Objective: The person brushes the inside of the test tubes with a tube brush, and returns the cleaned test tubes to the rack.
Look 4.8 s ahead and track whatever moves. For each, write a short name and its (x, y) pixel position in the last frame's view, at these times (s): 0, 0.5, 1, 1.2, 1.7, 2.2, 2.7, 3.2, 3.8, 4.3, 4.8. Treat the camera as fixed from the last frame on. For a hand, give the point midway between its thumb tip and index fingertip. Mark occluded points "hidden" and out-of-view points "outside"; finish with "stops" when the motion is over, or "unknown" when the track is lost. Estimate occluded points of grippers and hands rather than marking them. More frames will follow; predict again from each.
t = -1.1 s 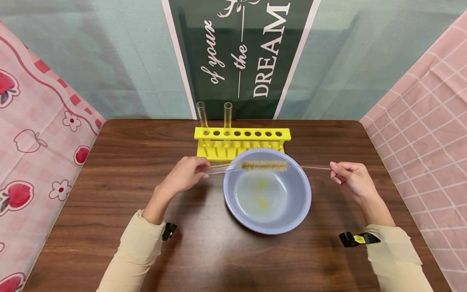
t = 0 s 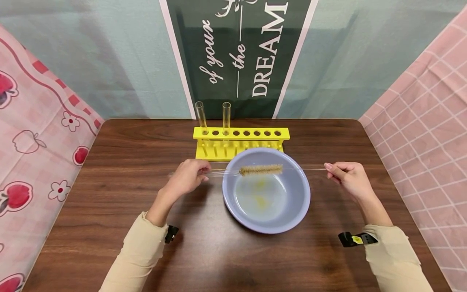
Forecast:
clear glass test tube: (209, 173) (210, 173) (216, 170) (218, 168) (225, 164) (229, 166) (236, 169) (242, 172) (242, 171) (240, 166) (238, 165)
wire tube brush with tan bristles: (280, 169) (280, 170) (277, 166) (275, 165) (267, 162) (257, 166) (250, 169) (244, 171) (242, 170) (241, 166) (240, 165)
left hand: (213, 176) (213, 176) (219, 172) (222, 170) (230, 165) (235, 169) (242, 173) (246, 174) (246, 173) (243, 168) (238, 167)
right hand: (335, 173) (334, 174) (333, 171) (332, 170) (325, 168) (311, 171) (302, 173) (295, 176) (292, 176) (294, 168) (296, 169)

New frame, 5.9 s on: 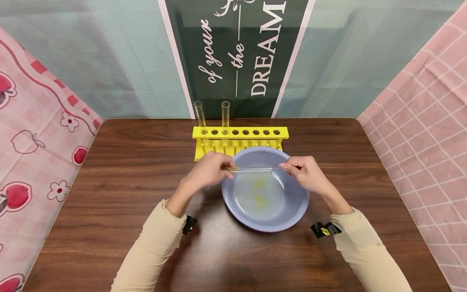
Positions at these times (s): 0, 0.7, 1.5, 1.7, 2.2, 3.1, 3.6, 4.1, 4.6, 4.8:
clear glass test tube: (236, 170) (235, 171) (216, 170) (215, 169) (214, 172) (215, 172) (214, 168) (213, 168) (208, 170) (206, 170)
wire tube brush with tan bristles: (239, 170) (242, 170) (254, 167) (254, 168) (253, 170) (255, 169) (255, 166) stops
left hand: (239, 175) (237, 178) (217, 172) (216, 173) (215, 177) (215, 177) (214, 173) (211, 172) (207, 175) (206, 176)
right hand: (291, 173) (293, 173) (311, 170) (311, 173) (309, 177) (312, 173) (314, 171) (314, 170) (314, 173) (311, 173)

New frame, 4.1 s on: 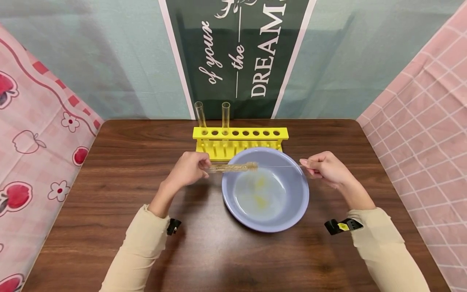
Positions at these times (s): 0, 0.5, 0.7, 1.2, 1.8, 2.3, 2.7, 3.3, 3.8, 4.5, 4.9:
clear glass test tube: (213, 168) (208, 171) (206, 171) (205, 169) (206, 171) (201, 172) (201, 172) (187, 171) (185, 170) (196, 168) (200, 169)
wire tube brush with tan bristles: (256, 166) (258, 167) (258, 168) (260, 166) (263, 167) (263, 169) (264, 169) (282, 164) (287, 168) (283, 167) (278, 165)
left hand: (212, 173) (207, 176) (206, 176) (206, 174) (206, 175) (202, 177) (201, 176) (187, 175) (184, 173) (197, 172) (202, 173)
right hand: (314, 170) (314, 173) (311, 174) (318, 171) (322, 170) (318, 175) (316, 174) (338, 170) (346, 176) (341, 176) (337, 173)

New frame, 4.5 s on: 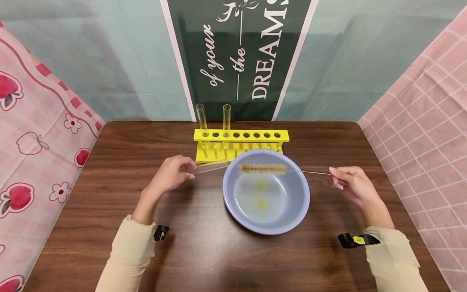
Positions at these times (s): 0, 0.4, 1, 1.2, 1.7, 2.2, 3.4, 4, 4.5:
clear glass test tube: (197, 170) (201, 170) (202, 172) (202, 172) (202, 173) (202, 174) (237, 173) stops
wire tube brush with tan bristles: (284, 169) (279, 167) (278, 167) (278, 166) (276, 168) (273, 169) (240, 173) stops
left hand: (198, 173) (203, 175) (204, 175) (203, 175) (204, 176) (204, 175) (239, 178) (238, 179) (234, 174)
right hand: (342, 178) (338, 175) (335, 172) (336, 171) (332, 174) (329, 175) (288, 178) stops

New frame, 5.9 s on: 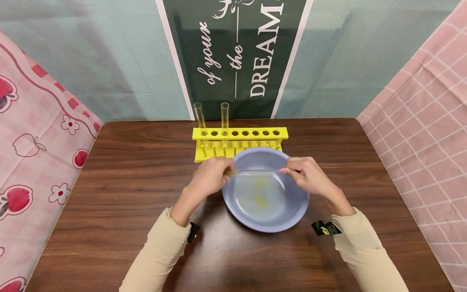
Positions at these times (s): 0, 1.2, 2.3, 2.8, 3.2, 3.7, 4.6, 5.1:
clear glass test tube: (235, 174) (232, 166) (231, 165) (231, 170) (230, 171) (230, 173) (216, 172) (217, 170)
wire tube brush with tan bristles: (239, 173) (238, 166) (239, 165) (238, 169) (238, 170) (240, 172) (247, 172) (249, 169)
left hand: (233, 176) (227, 167) (227, 166) (229, 173) (229, 175) (230, 178) (215, 176) (214, 174)
right hand: (290, 175) (293, 171) (296, 169) (293, 174) (292, 174) (294, 176) (303, 176) (306, 171)

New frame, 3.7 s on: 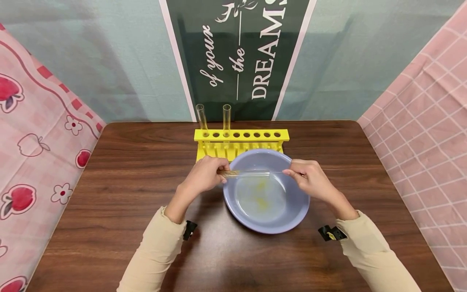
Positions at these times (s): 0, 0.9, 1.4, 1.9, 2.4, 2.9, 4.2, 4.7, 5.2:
clear glass test tube: (232, 174) (218, 173) (219, 171) (218, 171) (217, 173) (216, 174) (214, 172) (211, 173) (209, 174)
wire tube brush with tan bristles: (242, 173) (249, 173) (251, 170) (252, 170) (252, 171) (252, 171) (255, 168) stops
left hand: (232, 179) (217, 177) (216, 175) (215, 174) (216, 176) (215, 180) (211, 176) (209, 177) (206, 179)
right hand: (295, 178) (304, 178) (307, 173) (309, 173) (309, 177) (307, 174) (316, 169) stops

